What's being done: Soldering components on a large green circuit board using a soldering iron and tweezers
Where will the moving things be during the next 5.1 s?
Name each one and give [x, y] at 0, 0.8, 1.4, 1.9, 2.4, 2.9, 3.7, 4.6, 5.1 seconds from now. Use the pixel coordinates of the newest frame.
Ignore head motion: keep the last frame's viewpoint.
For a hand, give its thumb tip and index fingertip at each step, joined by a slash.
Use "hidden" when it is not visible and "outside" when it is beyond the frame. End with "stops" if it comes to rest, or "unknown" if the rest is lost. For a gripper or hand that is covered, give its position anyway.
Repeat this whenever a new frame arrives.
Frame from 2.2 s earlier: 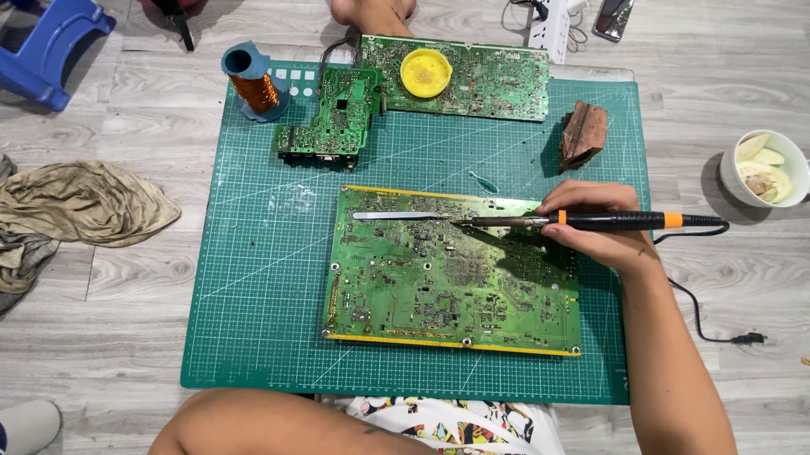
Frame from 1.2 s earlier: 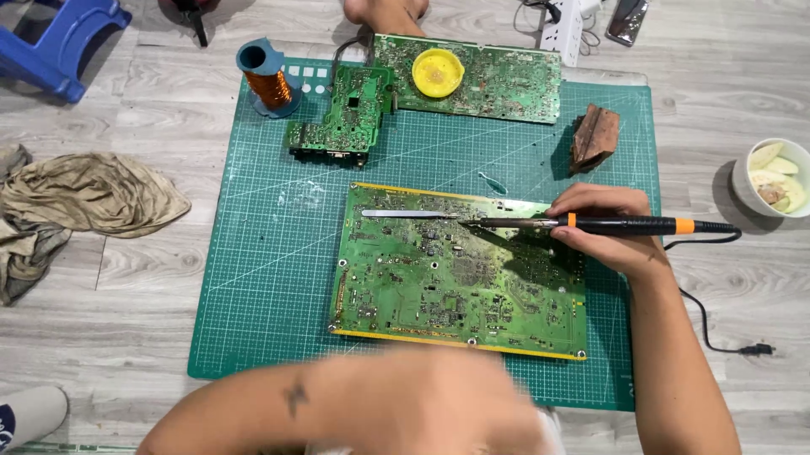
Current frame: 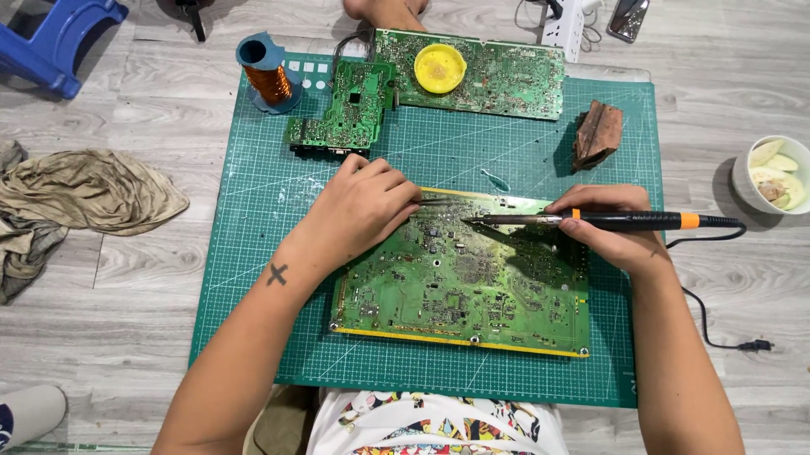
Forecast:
right hand: [564, 226]/[554, 211] [565, 222]/[554, 209] [566, 222]/[556, 210] [566, 221]/[555, 208] [568, 220]/[555, 209] [567, 221]/[555, 211] [563, 222]/[551, 210] [567, 210]/[579, 200] [564, 212]/[574, 199]

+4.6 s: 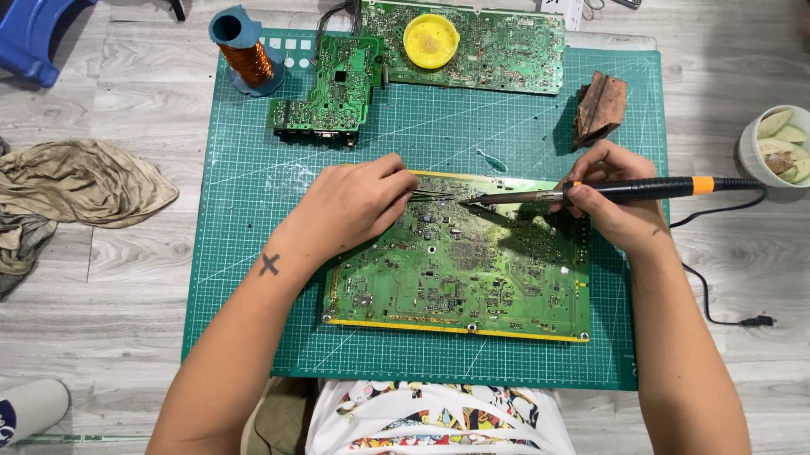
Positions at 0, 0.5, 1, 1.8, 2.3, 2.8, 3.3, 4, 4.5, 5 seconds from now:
black and orange soldering iron: [604, 192] [601, 191] [598, 191] [562, 172] [556, 189] [574, 203] [604, 202] [615, 205] stops
metal tweezers: [416, 195] [415, 195] [415, 195] [401, 185] [407, 196] [411, 194] [408, 193] [415, 204] stops
left hand: [403, 193]/[406, 183] [401, 194]/[404, 181] [404, 188]/[401, 190] [389, 185]/[389, 177] [396, 201]/[396, 191] [400, 195]/[397, 184] [396, 191]/[393, 182] [402, 199]/[402, 193] stops
right hand: [568, 191]/[581, 179] [564, 193]/[576, 178] [563, 189]/[569, 177] [577, 175]/[557, 166] [586, 182]/[576, 171] [603, 198]/[597, 186] [564, 227]/[582, 181] [578, 213]/[582, 198] stops

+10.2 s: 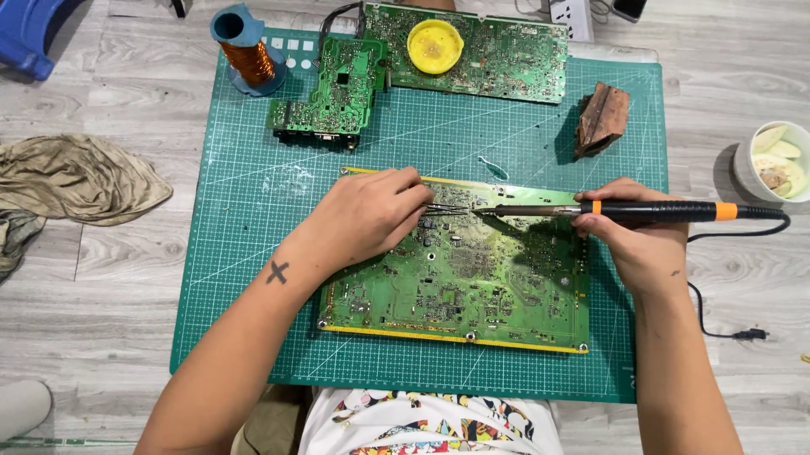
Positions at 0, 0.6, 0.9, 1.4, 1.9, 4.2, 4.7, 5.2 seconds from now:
black and orange soldering iron: [620, 211] [613, 213] [611, 212] [615, 213] [612, 215] [578, 223] stops
metal tweezers: [429, 209] [425, 211] [423, 209] [425, 210] [424, 211] [411, 202] stops
left hand: [418, 208]/[421, 195] [412, 206]/[413, 196] [411, 205]/[412, 195] [413, 208]/[414, 196] [412, 210]/[413, 198] [402, 202]/[396, 196] stops

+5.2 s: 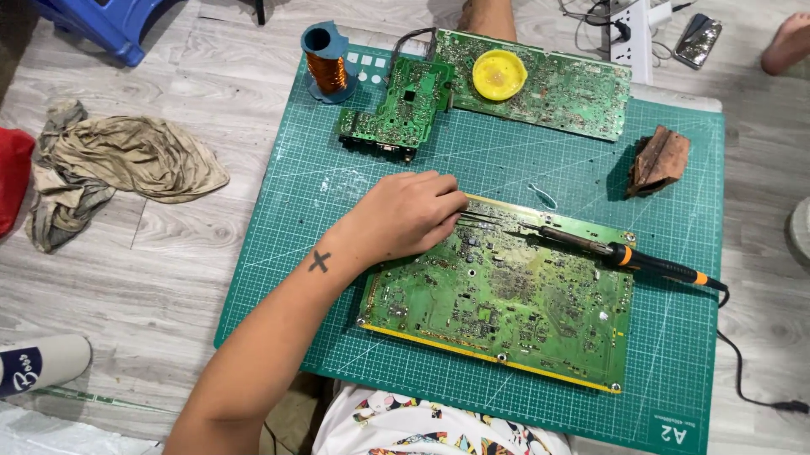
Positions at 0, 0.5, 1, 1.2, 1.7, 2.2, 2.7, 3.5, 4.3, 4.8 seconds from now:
black and orange soldering iron: [624, 255] [634, 257] [671, 234] [676, 214] [672, 215] [659, 235] [668, 243] [657, 247] stops
metal tweezers: [463, 216] [468, 218] [472, 221] [475, 222] [476, 220] [478, 223] [479, 224] [477, 224] [477, 226] [473, 234]
left hand: [454, 214]/[449, 207] [456, 215]/[459, 205] [461, 217]/[462, 209] [464, 220]/[465, 209] [464, 216]/[467, 206] [466, 219]/[470, 209] [468, 220]/[471, 211] [465, 220]/[469, 211] [465, 221]/[468, 213] [460, 228]/[459, 223]

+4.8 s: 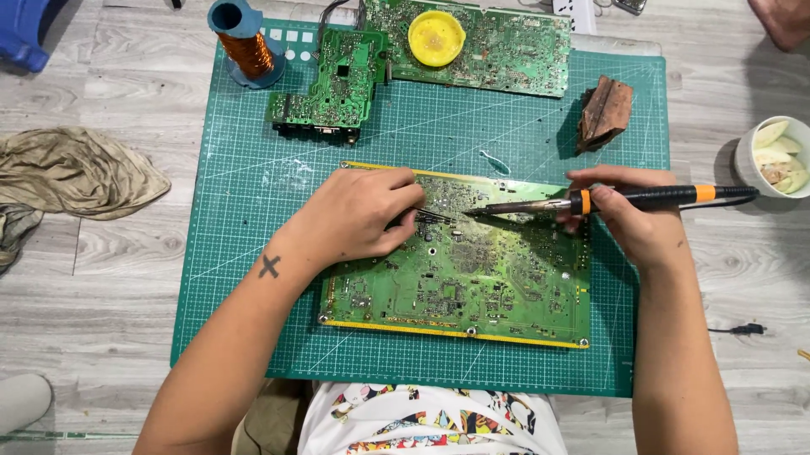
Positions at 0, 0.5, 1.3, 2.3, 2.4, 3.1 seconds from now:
black and orange soldering iron: [600, 200] [630, 191] [619, 192] [614, 192] stops
metal tweezers: [421, 214] [431, 198] stops
left hand: [407, 209]/[405, 205] [420, 197]/[424, 185] [423, 201]/[426, 187] [419, 203]/[427, 188] [418, 202]/[425, 189] [418, 189]/[427, 198]
right hand: [593, 195]/[575, 183] [637, 176]/[604, 178] [622, 177]/[593, 179] [608, 177]/[583, 179] [605, 180]/[582, 179] [612, 180]/[584, 185]

